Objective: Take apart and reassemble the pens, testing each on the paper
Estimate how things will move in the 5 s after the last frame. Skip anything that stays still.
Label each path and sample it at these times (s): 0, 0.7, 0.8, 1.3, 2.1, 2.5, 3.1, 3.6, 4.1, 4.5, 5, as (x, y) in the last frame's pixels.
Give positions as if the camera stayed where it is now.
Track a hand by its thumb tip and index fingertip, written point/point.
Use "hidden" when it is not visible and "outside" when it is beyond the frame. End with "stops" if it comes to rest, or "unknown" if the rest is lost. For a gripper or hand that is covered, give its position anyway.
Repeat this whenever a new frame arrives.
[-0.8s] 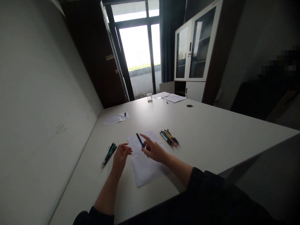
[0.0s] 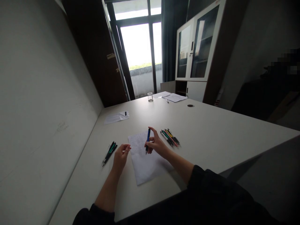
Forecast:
left hand: (129, 147)/(130, 147) (131, 150)/(132, 149) (131, 151)/(132, 149) (132, 154)/(133, 149) (136, 158)/(134, 149) stops
right hand: (148, 143)/(150, 128) (148, 142)/(151, 128) (148, 143)/(151, 129) (148, 142)/(152, 128) (142, 142)/(143, 142) (138, 145)/(138, 149) stops

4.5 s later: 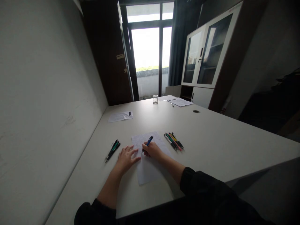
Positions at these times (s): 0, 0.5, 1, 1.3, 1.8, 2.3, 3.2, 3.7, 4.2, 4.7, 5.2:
blue pen: (148, 143) (148, 144) (148, 143) (148, 143) (149, 145) (149, 145) (148, 146) (149, 146) (148, 146) (149, 145) (161, 135)
right hand: (143, 145)/(143, 151) (142, 146)/(143, 151) (143, 145)/(143, 150) (143, 145)/(143, 150) (141, 146)/(141, 147) (141, 146)/(142, 146) (143, 151)/(144, 151) (143, 151)/(144, 151) (143, 151)/(145, 151) (143, 150)/(145, 151) (158, 136)/(160, 139)

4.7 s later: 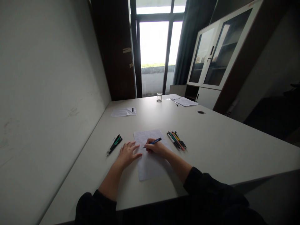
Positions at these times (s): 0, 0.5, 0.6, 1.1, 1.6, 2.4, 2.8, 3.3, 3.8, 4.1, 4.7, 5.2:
blue pen: (153, 142) (166, 133) (172, 132) (186, 133) (184, 132) (184, 138) stops
white pen barrel: hidden hidden hidden hidden hidden hidden hidden (115, 142) (120, 136) (138, 139) (148, 146) (148, 145)
left hand: (141, 155)/(140, 146) (141, 154)/(139, 145) (141, 154)/(139, 146) (141, 154)/(140, 146) (142, 154)/(140, 146) (118, 141)/(117, 139) (115, 144)/(112, 143) (115, 143)/(113, 145) (117, 137)/(116, 138) (135, 141)/(134, 141) (148, 147)/(148, 145) (148, 147)/(148, 145)
right hand: (146, 147)/(148, 148) (163, 134)/(164, 137) (167, 134)/(168, 129) (181, 133)/(185, 126) (181, 132)/(182, 125) (182, 134)/(181, 132) (183, 133)/(181, 131) (180, 134)/(178, 131) (166, 138)/(163, 137) (150, 138)/(149, 130) stops

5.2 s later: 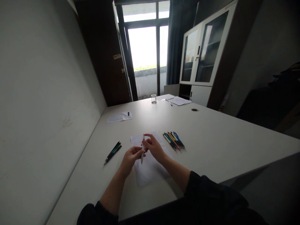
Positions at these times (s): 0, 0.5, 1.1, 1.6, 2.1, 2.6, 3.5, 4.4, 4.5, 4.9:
white pen barrel: (143, 149) (143, 150) (132, 146) (140, 148) (140, 149) stops
left hand: (142, 151)/(142, 149) (143, 152)/(144, 148) (135, 148)/(131, 144) (137, 151)/(136, 148) (137, 152)/(139, 151) (137, 152)/(140, 152) stops
right hand: (144, 142)/(144, 136) (143, 143)/(142, 136) (142, 149)/(142, 155) (147, 143)/(148, 151) (145, 149)/(145, 148) (145, 149)/(146, 149) (146, 148)/(146, 149) (146, 148)/(146, 147) stops

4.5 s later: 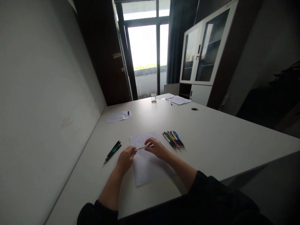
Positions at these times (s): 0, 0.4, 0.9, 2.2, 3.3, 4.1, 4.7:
white pen barrel: (139, 149) (138, 149) (137, 148) (130, 145) stops
short white pen end piece: (148, 145) (148, 146) (147, 145) (140, 153) stops
thin dark ink refill: hidden hidden (143, 146) (137, 140) stops
left hand: (135, 151)/(137, 152) (135, 151)/(138, 152) (134, 151)/(139, 146) (129, 149)/(133, 144) stops
right hand: (145, 149)/(146, 146) (146, 149)/(145, 146) (147, 144)/(146, 145) (139, 156)/(139, 154) (145, 158)/(144, 152) (143, 154)/(143, 152) (142, 157)/(141, 156)

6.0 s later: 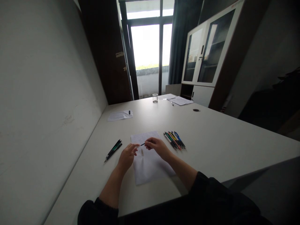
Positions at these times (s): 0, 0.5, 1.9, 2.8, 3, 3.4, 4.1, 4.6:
white pen barrel: (137, 147) (135, 145) (135, 144) (146, 152) (145, 149) (147, 147) (149, 150) (153, 148)
thin dark ink refill: (143, 144) (151, 139) (147, 161) stops
left hand: (135, 150)/(140, 147) (134, 149)/(138, 146) (134, 146)/(136, 143) (145, 154)/(145, 151) (142, 152)/(142, 149) (139, 150)/(140, 149) (136, 147)/(137, 148) (141, 152)/(143, 147)
right hand: (146, 143)/(145, 144) (154, 137)/(153, 138) (153, 155)/(150, 155) (150, 155)/(147, 152) (151, 153)/(149, 151) (156, 147)/(154, 145) stops

